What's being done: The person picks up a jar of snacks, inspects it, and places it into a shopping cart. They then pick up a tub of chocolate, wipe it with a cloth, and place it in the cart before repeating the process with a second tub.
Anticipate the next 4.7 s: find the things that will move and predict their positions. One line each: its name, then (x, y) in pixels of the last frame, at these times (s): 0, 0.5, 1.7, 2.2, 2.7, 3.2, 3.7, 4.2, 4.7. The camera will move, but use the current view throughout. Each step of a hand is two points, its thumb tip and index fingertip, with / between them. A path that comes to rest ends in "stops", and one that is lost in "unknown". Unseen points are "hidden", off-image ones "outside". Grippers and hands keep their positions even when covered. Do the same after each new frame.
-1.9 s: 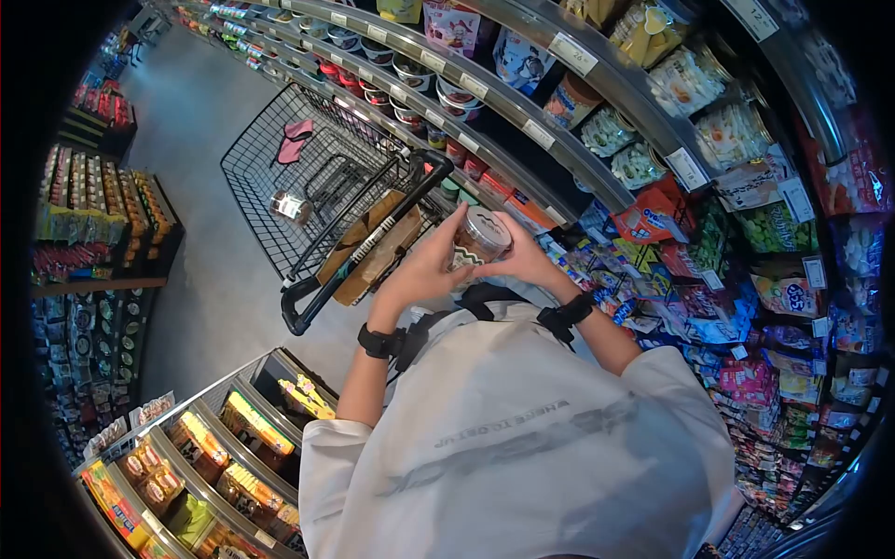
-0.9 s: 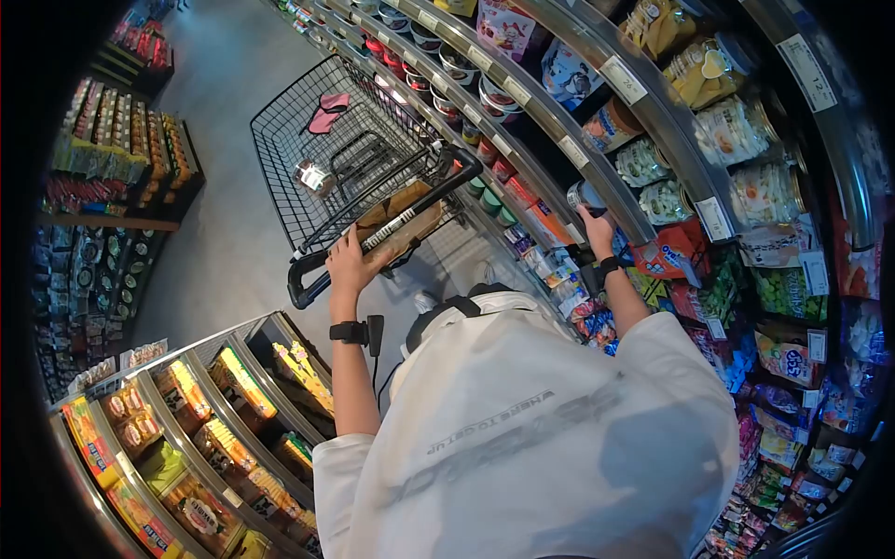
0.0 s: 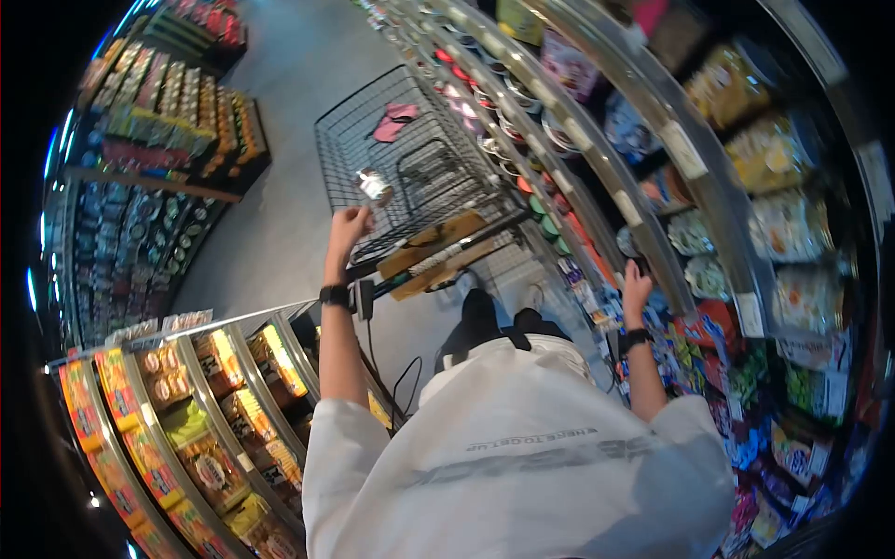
clear snack jar with white label: (373, 186) (374, 183) (453, 191) (570, 279) (633, 296) (651, 283) (649, 276) stops
black wire shopping cart: (413, 182) (413, 182) (413, 182) (413, 182) (407, 182) (412, 180) (410, 179) (409, 173) (389, 157)
left hand: (366, 206)/(372, 216) (383, 182)/(380, 184) (452, 229)/(450, 188) (515, 315)/(515, 259) (413, 279)/(406, 264) (410, 277)/(405, 263) (409, 274)/(403, 264) (403, 270)/(396, 258) (401, 356)/(404, 354)
right hand: (628, 260)/(628, 263) (606, 308)/(623, 302) (522, 269)/(543, 220) (561, 306)/(596, 252) (622, 312)/(655, 295) (636, 286)/(651, 290) (640, 278)/(655, 281) (587, 301)/(595, 294) (565, 401)/(562, 400)

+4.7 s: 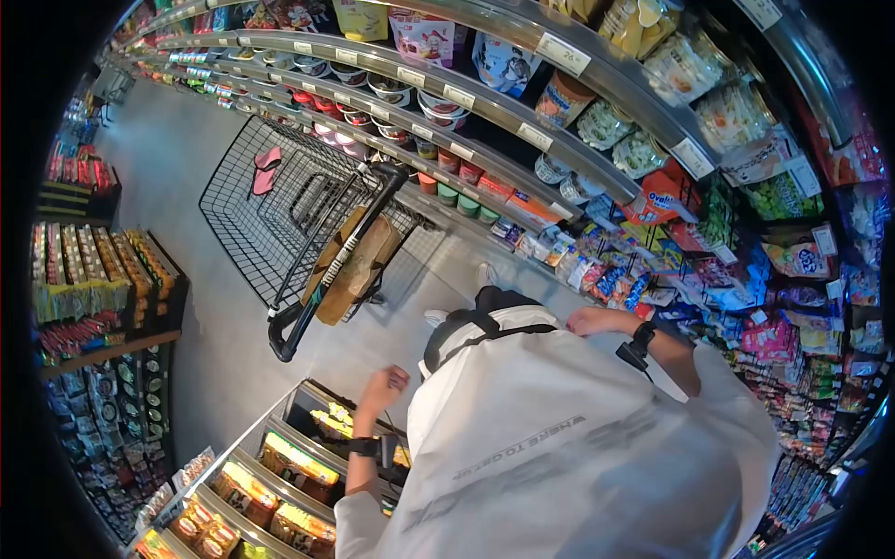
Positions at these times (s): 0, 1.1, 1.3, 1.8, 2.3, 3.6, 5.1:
black wire shopping cart: (302, 217) (302, 217) (285, 201) (270, 196) (259, 190) (256, 178) (256, 178)
Dove chocolate tub: (443, 103) (443, 103) (443, 103) (439, 107) (429, 107) (141, 323) (117, 206)
pink and gray cloth: (264, 170) (264, 170) (264, 170) (264, 170) (264, 170) (264, 170) (250, 147)
left hand: (404, 383)/(405, 380) (290, 292)/(258, 278) (293, 273)/(268, 267) (270, 259)/(248, 258) (260, 245)/(233, 238) (139, 334)/(127, 329) (111, 206)/(117, 203)
right hand: (575, 335)/(571, 337) (495, 203)/(495, 197) (456, 149)/(473, 132) (442, 112)/(457, 112) (426, 125)/(452, 107) (145, 306)/(154, 301) (174, 172)/(179, 174)

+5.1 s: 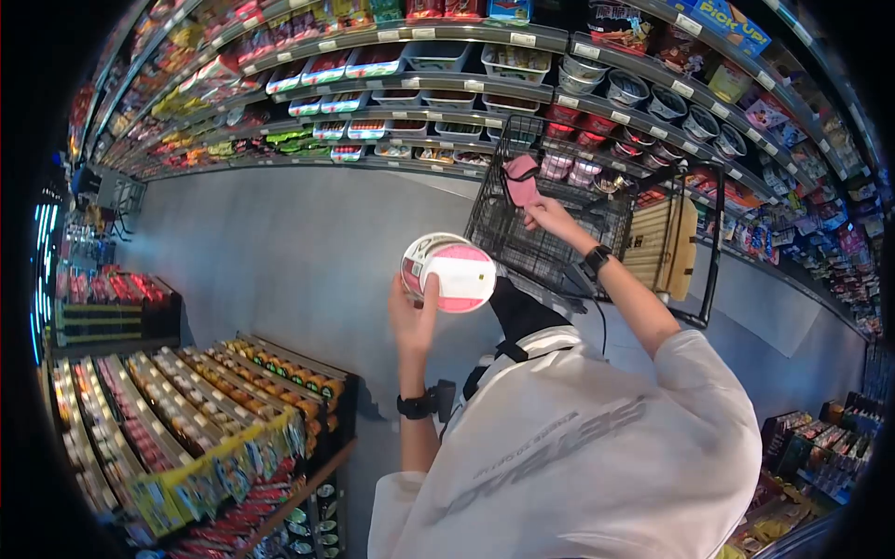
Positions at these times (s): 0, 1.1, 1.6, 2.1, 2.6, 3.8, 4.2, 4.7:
Dove chocolate tub: (447, 273) (435, 138) (433, 130) (430, 137) (441, 144) (450, 153) (451, 151) (454, 138)
pink and gray cloth: (522, 182) (537, 216) (558, 238) (556, 210) (553, 228) (541, 231) (538, 232) (552, 230)
left hand: (431, 277)/(421, 271) (424, 134)/(411, 133) (424, 124)/(414, 119) (421, 129)/(409, 127) (431, 136)/(419, 134) (443, 143)/(418, 142) (445, 141)/(421, 139) (447, 129)/(423, 126)
right hand: (525, 207)/(523, 211) (527, 175)/(540, 181) (575, 188)/(580, 196) (530, 198)/(538, 197) (564, 232)/(571, 230) (561, 205)/(577, 203) (556, 205)/(571, 205) (571, 207)/(582, 195)

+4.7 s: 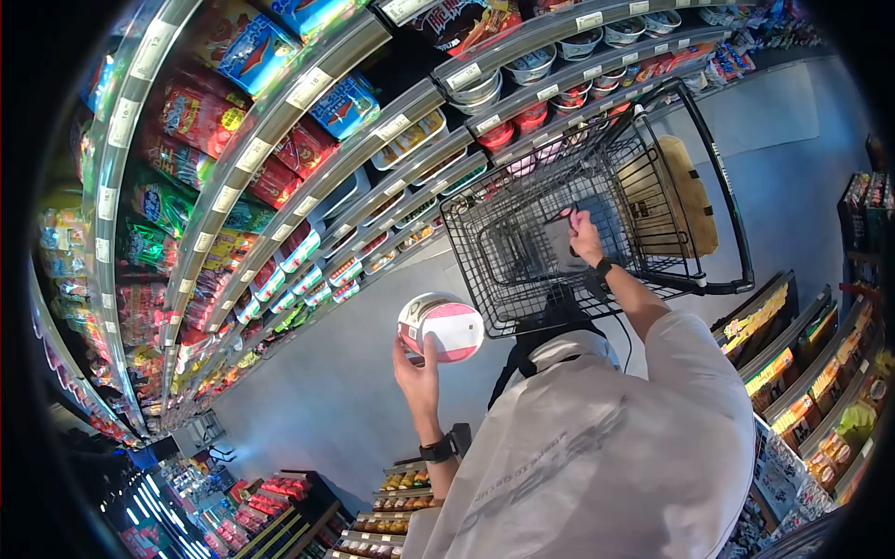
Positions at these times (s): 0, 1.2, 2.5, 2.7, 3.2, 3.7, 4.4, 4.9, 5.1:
Dove chocolate tub: (441, 328) (429, 323) (430, 303) (433, 297) (444, 298) (444, 309) (450, 302) (445, 308) (445, 309)
pink and gray cloth: (566, 233) (503, 285) (607, 251) (588, 222) (576, 240) (577, 244) (574, 235) (571, 232) (581, 224)
left hand: (430, 336)/(404, 333) (399, 337)/(391, 308) (402, 315)/(383, 294) (407, 311)/(388, 291) (420, 309)/(402, 301) (424, 322)/(405, 316) (431, 314)/(410, 309) (425, 321)/(406, 318) (426, 321)/(407, 318)
right hand: (575, 231)/(575, 210) (537, 267)/(524, 264) (613, 219)/(617, 212) (586, 220)/(592, 215) (574, 255)/(573, 251) (590, 253)/(591, 251) (575, 242)/(571, 238) (572, 229)/(570, 226) (581, 225)/(577, 210)

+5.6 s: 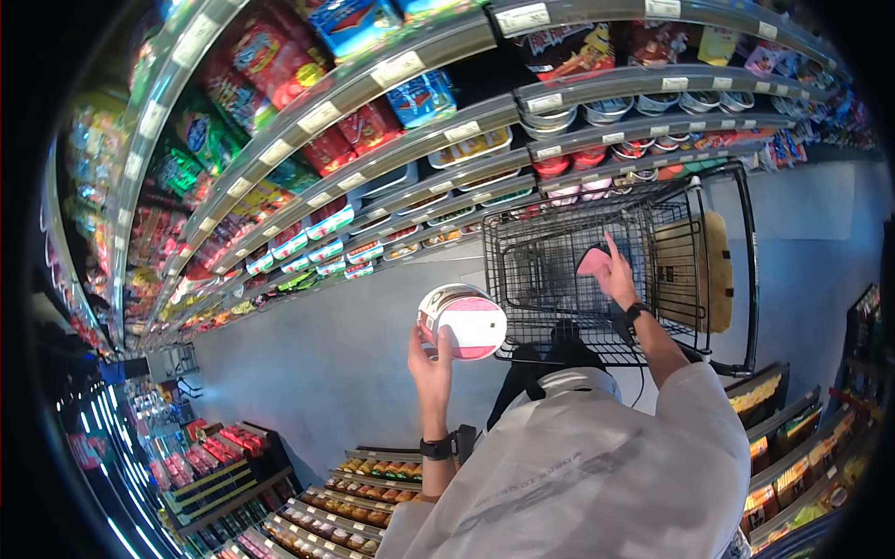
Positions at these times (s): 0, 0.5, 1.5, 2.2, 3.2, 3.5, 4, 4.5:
Dove chocolate tub: (461, 321) (459, 322) (439, 403) (454, 386) (644, 355) (602, 396) (577, 453) (626, 452)
pink and gray cloth: (597, 263) (583, 281) (529, 381) (458, 402) (684, 302) (653, 355) (640, 451) (665, 479)
left hand: (445, 329)/(423, 322) (454, 336)/(411, 303) (446, 444)/(391, 360) (478, 419)/(430, 363) (623, 395)/(598, 332) (577, 421)/(568, 360) (559, 446)/(568, 426) (599, 440)/(623, 424)
right hand: (607, 268)/(610, 234) (588, 278)/(592, 278) (502, 398)/(504, 356) (456, 430)/(451, 390) (703, 346)/(665, 319) (661, 402)/(631, 368) (632, 485)/(640, 431) (656, 497)/(653, 465)

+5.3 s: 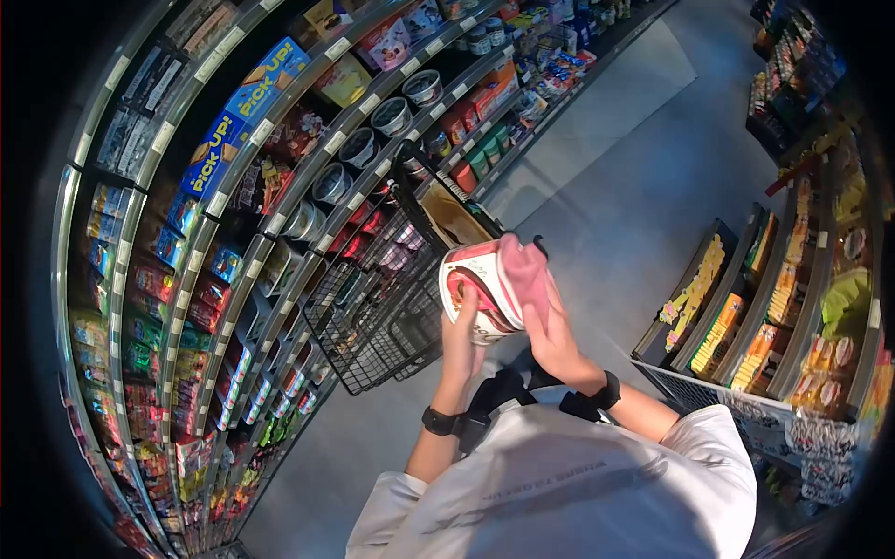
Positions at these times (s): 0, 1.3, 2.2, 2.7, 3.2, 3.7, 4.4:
Dove chocolate tub: (480, 291) (582, 200) (649, 104) (538, 47) (469, 52) (451, 17) (358, 102)
pink and gray cloth: (527, 277) (625, 199) (665, 97) (585, 43) (486, 52) (456, 34) (422, 67)
left hand: (467, 286)/(476, 269) (584, 212)/(584, 172) (647, 102)/(618, 88) (557, 53)/(501, 45) (496, 59)/(443, 43) (476, 20)/(424, 21) (360, 102)/(350, 115)
right hand: (524, 306)/(534, 262) (659, 190)/(611, 184) (681, 113)/(654, 110) (598, 38)/(582, 43) (495, 47)/(497, 63) (465, 37)/(458, 50) (414, 53)/(413, 68)

